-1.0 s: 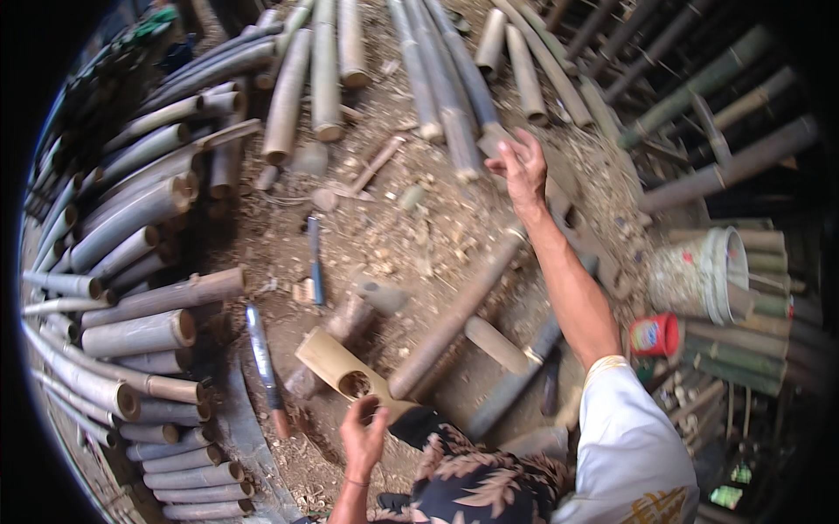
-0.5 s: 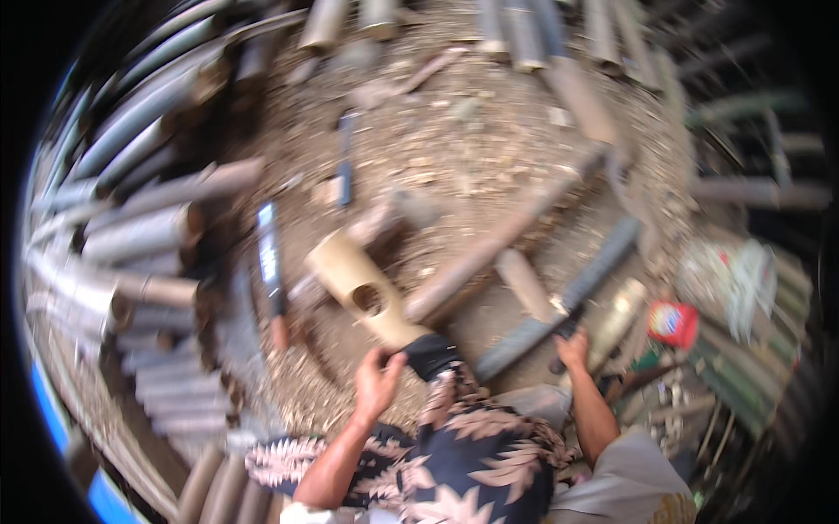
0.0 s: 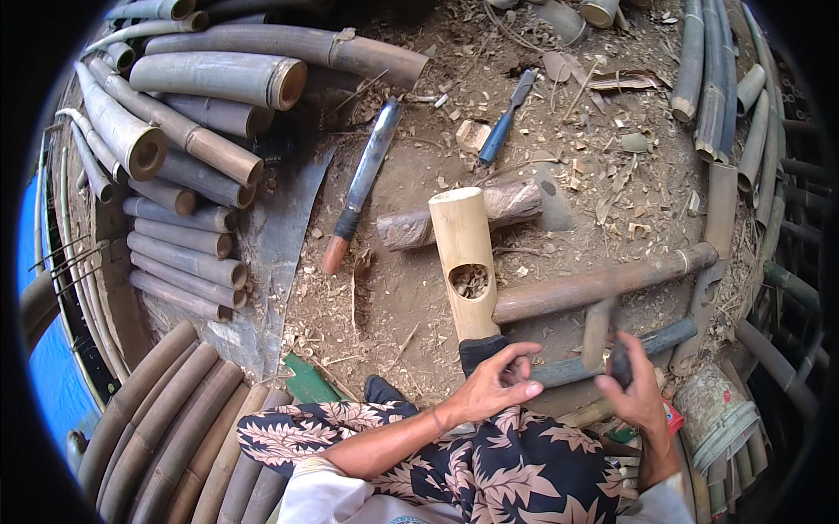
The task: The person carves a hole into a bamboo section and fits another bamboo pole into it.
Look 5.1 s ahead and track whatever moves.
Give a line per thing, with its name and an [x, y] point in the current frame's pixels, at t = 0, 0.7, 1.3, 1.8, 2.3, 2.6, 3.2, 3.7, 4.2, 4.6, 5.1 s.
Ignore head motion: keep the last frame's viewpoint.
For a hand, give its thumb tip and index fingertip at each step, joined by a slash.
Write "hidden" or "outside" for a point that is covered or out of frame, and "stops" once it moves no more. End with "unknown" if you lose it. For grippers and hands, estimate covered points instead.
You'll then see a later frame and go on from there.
curved carving knife with dark handle: [617, 363] [476, 322] [458, 318] [427, 277] [473, 303] [480, 337] [477, 320] [486, 321] [509, 325] [484, 255] [467, 258]
bamboo frame with pale holed post and crossbars: [469, 275] [469, 275] [469, 275] [469, 275] [469, 275] [459, 270] [453, 267] [439, 288] [439, 288] [465, 259] [467, 265]
left hand: [538, 385]/[536, 355] [487, 320]/[505, 342] [472, 311]/[471, 336] [466, 279]/[488, 278] [468, 333]/[459, 317] [468, 322]/[466, 288] [469, 293]/[467, 287] [515, 354]/[476, 321] [402, 314]/[473, 312] [475, 268]/[464, 272] [490, 311]/[459, 287]
right hand: [599, 380]/[617, 332] [503, 361]/[499, 329] [475, 355]/[479, 320] [501, 292]/[500, 278] [505, 307]/[520, 300] [486, 312]/[488, 312] [484, 301]/[488, 307] [527, 280]/[519, 286] [509, 276]/[524, 259] [489, 221]/[496, 228] [468, 231]/[476, 226]

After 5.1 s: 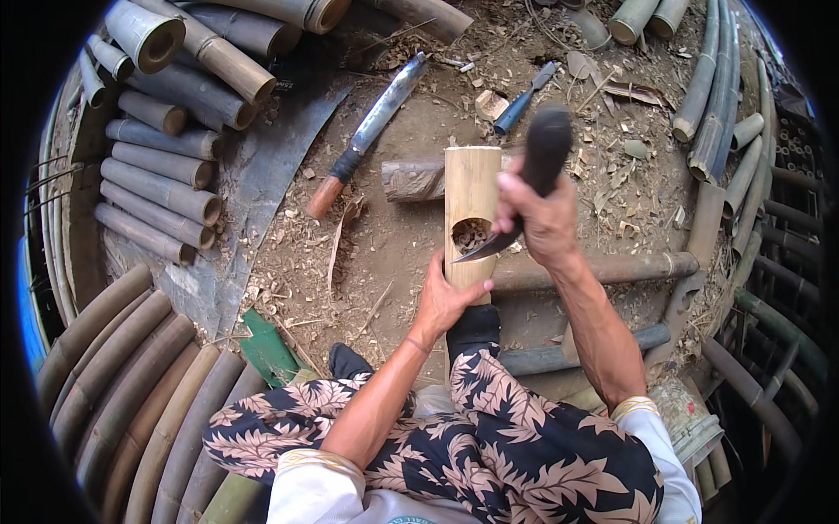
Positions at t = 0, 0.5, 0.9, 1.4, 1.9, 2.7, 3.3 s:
curved carving knife with dark handle: [531, 183] [623, 204] [637, 265] stops
bamboo frame with pale holed post and crossbars: [471, 229] [469, 225] [456, 214] [460, 261] [695, 294] [774, 377] [770, 376]
brown bamboo post with two holes: [696, 257] [696, 257] [696, 257] [696, 257] [696, 257] [652, 197] [747, 87]
left hand: [489, 279]/[454, 254] [473, 295]/[440, 267] [444, 275]/[438, 259] [447, 274]/[454, 264] [760, 417]/[729, 334] [684, 282]/[658, 258] [760, 267]/[758, 197]
right hand: [500, 180]/[506, 179] [622, 208]/[626, 186] [606, 321]/[624, 301] [573, 334]/[584, 318] [638, 336]/[675, 321] [740, 413]/[744, 389] [719, 408]/[736, 372]

